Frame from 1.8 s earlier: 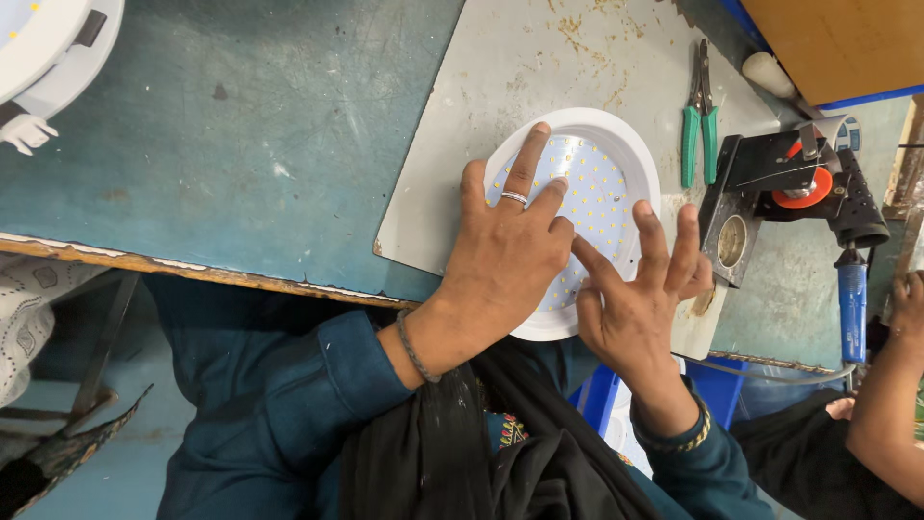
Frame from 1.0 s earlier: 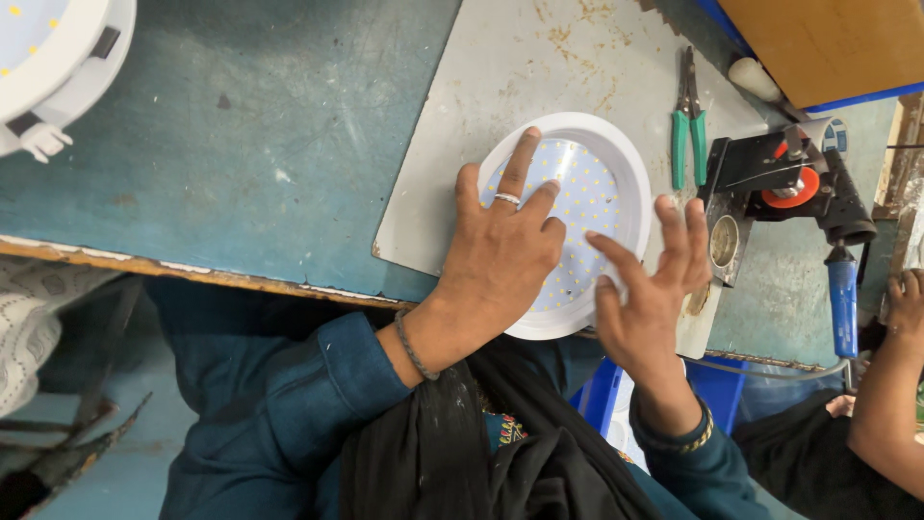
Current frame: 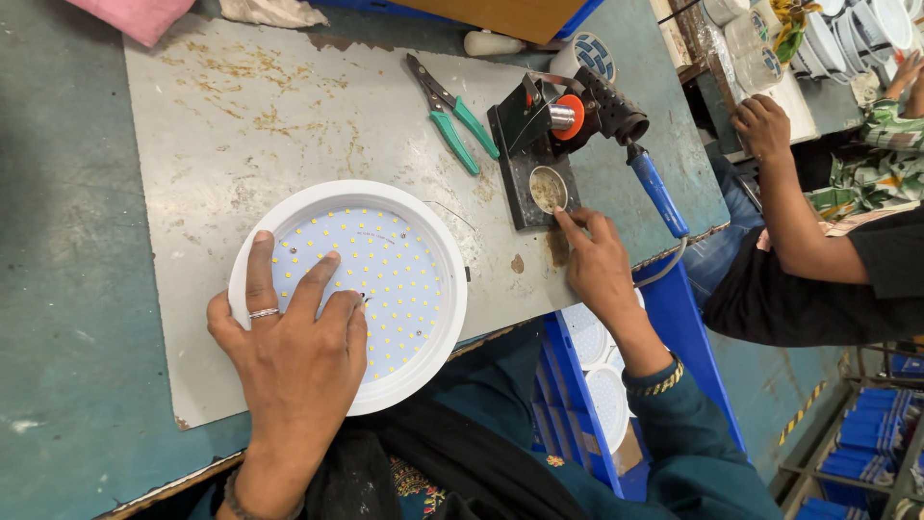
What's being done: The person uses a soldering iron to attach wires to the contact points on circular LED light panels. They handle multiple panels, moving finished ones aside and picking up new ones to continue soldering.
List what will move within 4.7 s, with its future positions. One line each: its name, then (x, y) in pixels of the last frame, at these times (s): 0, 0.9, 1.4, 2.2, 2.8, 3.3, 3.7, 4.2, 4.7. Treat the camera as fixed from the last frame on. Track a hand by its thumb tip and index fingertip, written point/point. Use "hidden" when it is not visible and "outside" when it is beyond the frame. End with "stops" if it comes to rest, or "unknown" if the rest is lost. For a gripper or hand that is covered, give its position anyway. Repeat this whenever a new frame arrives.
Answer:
blue soldering iron: (651, 181) (695, 199) (652, 274) (551, 314) (553, 317) (568, 314) (599, 297) (571, 207) (541, 217)
round white LED panel: (351, 295) (351, 295) (351, 295) (409, 284) (410, 283) (407, 291) (396, 290) outside outside
left hand: (352, 308)/(346, 305) (345, 318)/(338, 318) (393, 316)/(389, 307) (381, 312)/(378, 315) (382, 316)/(378, 319) (363, 322)/(378, 298) (314, 304)/(273, 279) outside unknown
right hand: (580, 247)/(557, 211) (709, 199)/(701, 180) (670, 269)/(655, 272) (582, 298)/(559, 299) (588, 304)/(567, 303) (600, 305)/(576, 305) (630, 303)/(606, 295) (580, 235)/(568, 238) (532, 205)/(527, 212)

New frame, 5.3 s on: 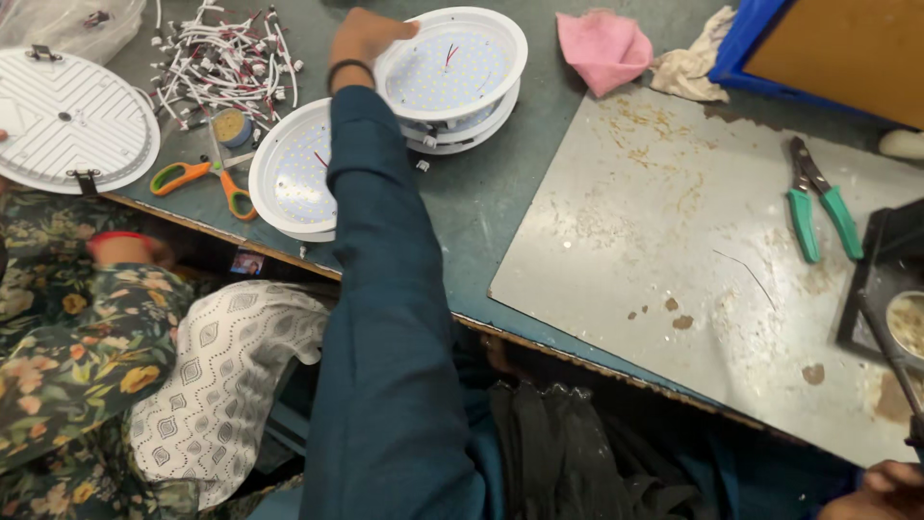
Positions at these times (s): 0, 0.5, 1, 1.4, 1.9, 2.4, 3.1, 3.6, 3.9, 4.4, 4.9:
blue soldering iron: (902, 383) outside (871, 418) (788, 409) (835, 359) (841, 416) (869, 338) stops
round white LED panel: (378, 12) outside outside outside outside outside outside outside outside hidden hidden
round white LED panel: (450, 62) (484, 82) (608, 128) (651, 311) (650, 334) (662, 344) (668, 327) (668, 329) (675, 330) stops
stack of round LED panels: (450, 123) (469, 140) (561, 192) (627, 309) (636, 310) (640, 326) (647, 317) stops
left hand: outside/(421, 13) (483, 16)/(455, 28) (548, 86)/(548, 34) (577, 267)/(560, 219) (616, 311)/(625, 273) (618, 363)/(626, 312) (638, 333)/(652, 304) (667, 337)/(668, 334) (673, 340)/(671, 331) (662, 322)/(651, 317) (650, 331)/(659, 323)
right hand: (898, 448)/(894, 453) (919, 482)/(921, 489) (797, 378)/(818, 374) (727, 413)/(777, 400) (739, 373)/(836, 346) (723, 410)/(843, 405) (756, 371)/(866, 334) (755, 366)/(856, 331) (760, 369)/(858, 338) (759, 370)/(858, 345) (763, 374)/(860, 347)

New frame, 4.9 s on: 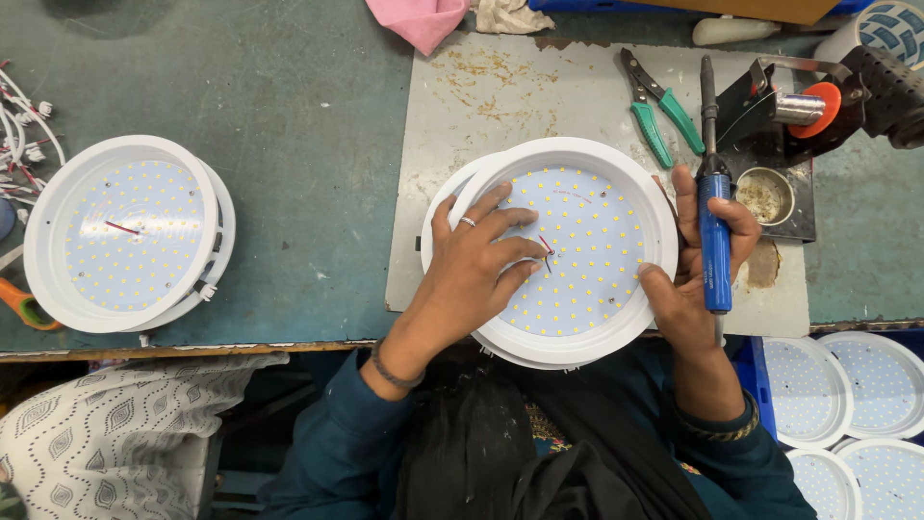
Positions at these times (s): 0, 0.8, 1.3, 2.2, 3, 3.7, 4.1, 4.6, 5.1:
blue soldering iron: (713, 202) (711, 203) (713, 201) (850, 289) (745, 292) (759, 291) (757, 301) (761, 301) (846, 280)
left hand: (534, 272)/(539, 261) (555, 260)/(546, 258) (551, 261)/(546, 264) (547, 258)/(540, 243) (537, 256)/(531, 239) (536, 254)/(533, 216) (535, 252)/(534, 216) (534, 257)/(531, 220) (539, 401)/(536, 352)
right hand: (644, 267)/(711, 214) (641, 267)/(704, 214) (644, 264)/(708, 213) (881, 340)/(914, 270) (758, 284)/(753, 277) (769, 283)/(776, 276) (765, 282)/(784, 285) (772, 286)/(802, 277) (886, 288)/(852, 270)

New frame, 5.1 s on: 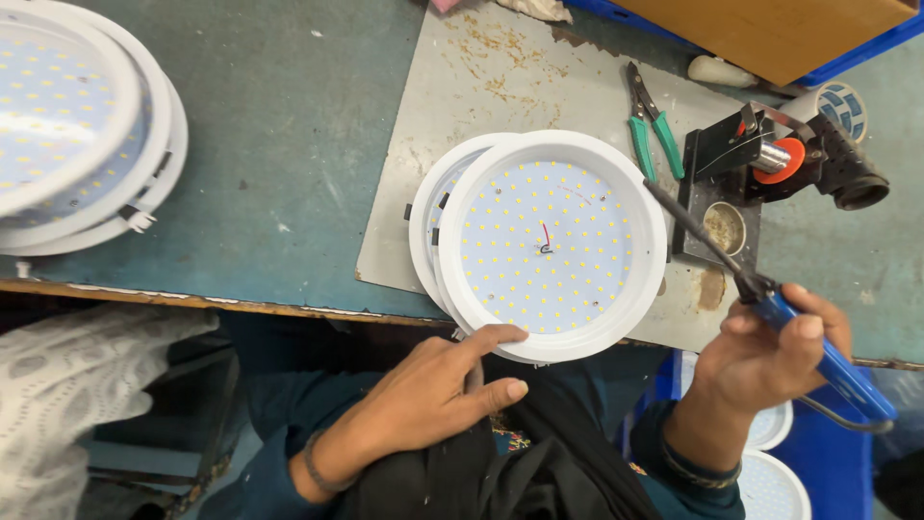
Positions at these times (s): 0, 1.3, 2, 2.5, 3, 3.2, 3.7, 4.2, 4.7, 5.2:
blue soldering iron: (783, 315) (628, 278) (633, 291) (632, 293) (686, 331) (669, 333) (665, 325) (685, 326) (673, 327) (666, 320)
round white LED panel: (553, 246) (580, 247) (595, 250) (592, 248) (591, 243) (587, 242) (581, 240) (577, 239) stops
left hand: (519, 384)/(513, 334) (537, 279)/(540, 268) (535, 274)/(525, 273) (532, 271)/(523, 275) (529, 262)/(518, 259) stops
right hand: (816, 328)/(785, 307) (593, 291)/(629, 268) (606, 308)/(633, 288) (600, 307)/(634, 288) (691, 340)/(692, 308) (682, 330)/(672, 320) (658, 317)/(654, 303) (680, 318)/(672, 307) (670, 317)/(665, 305) (662, 311)/(655, 300)

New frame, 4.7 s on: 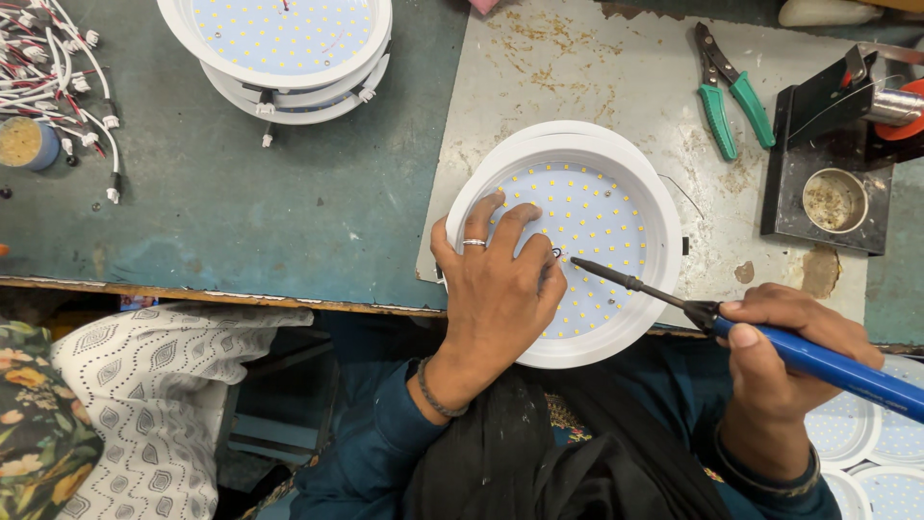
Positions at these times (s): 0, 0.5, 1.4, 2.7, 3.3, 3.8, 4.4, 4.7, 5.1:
blue soldering iron: (744, 332) (736, 323) (731, 329) (707, 284) (699, 269) (684, 308) (776, 204) (758, 228) (751, 221)
round white LED panel: (563, 250) (561, 249) (560, 250) (509, 111) outside outside outside stops
stack of round LED panels: (563, 237) (563, 237) (563, 237) (566, 272) (566, 252) (553, 271) (585, 249) (580, 240) (578, 245)
left hand: (551, 264)/(540, 260) (551, 263)/(541, 256) (551, 260)/(543, 253) (387, 60)/outside (29, 23)/outside outside (554, 271)/(574, 252) (585, 244)/(586, 232) (573, 248)/(571, 247)
right hand: (734, 321)/(737, 304) (724, 313)/(726, 297) (713, 316)/(719, 302) (626, 317)/(709, 273) (623, 297)/(687, 262) (612, 330)/(684, 297) (679, 248)/(768, 202) (666, 265)/(752, 208) (668, 268)/(743, 212)

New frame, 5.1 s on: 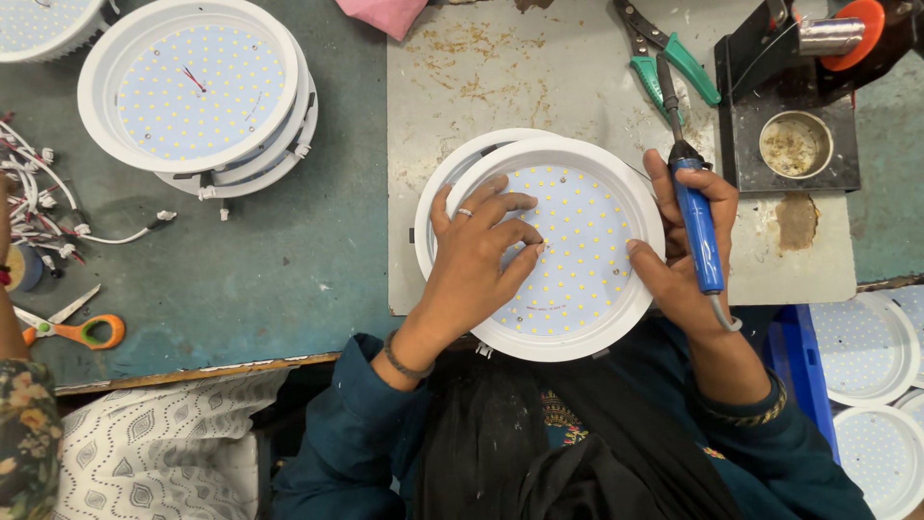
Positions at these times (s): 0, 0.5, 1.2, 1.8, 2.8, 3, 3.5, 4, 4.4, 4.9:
blue soldering iron: (690, 188) (689, 197) (692, 194) (690, 199) (752, 253) (778, 271) (725, 267) (712, 279) outside (878, 212)
stack of round LED panels: (546, 246) (548, 249) (548, 245) (546, 248) (528, 252) (523, 252) stops
left hand: (535, 250)/(533, 249) (534, 249)/(528, 249) (549, 265)/(545, 264) (541, 262)/(529, 263) (522, 270)/(514, 269) stops
right hand: (631, 248)/(679, 181) (629, 250)/(678, 187) (634, 244)/(684, 181) (633, 249)/(682, 188) (745, 287)/(784, 233) (800, 286)/(809, 243) (713, 255)/(717, 251) (701, 270)/(710, 256) outside (862, 189)/(852, 190)

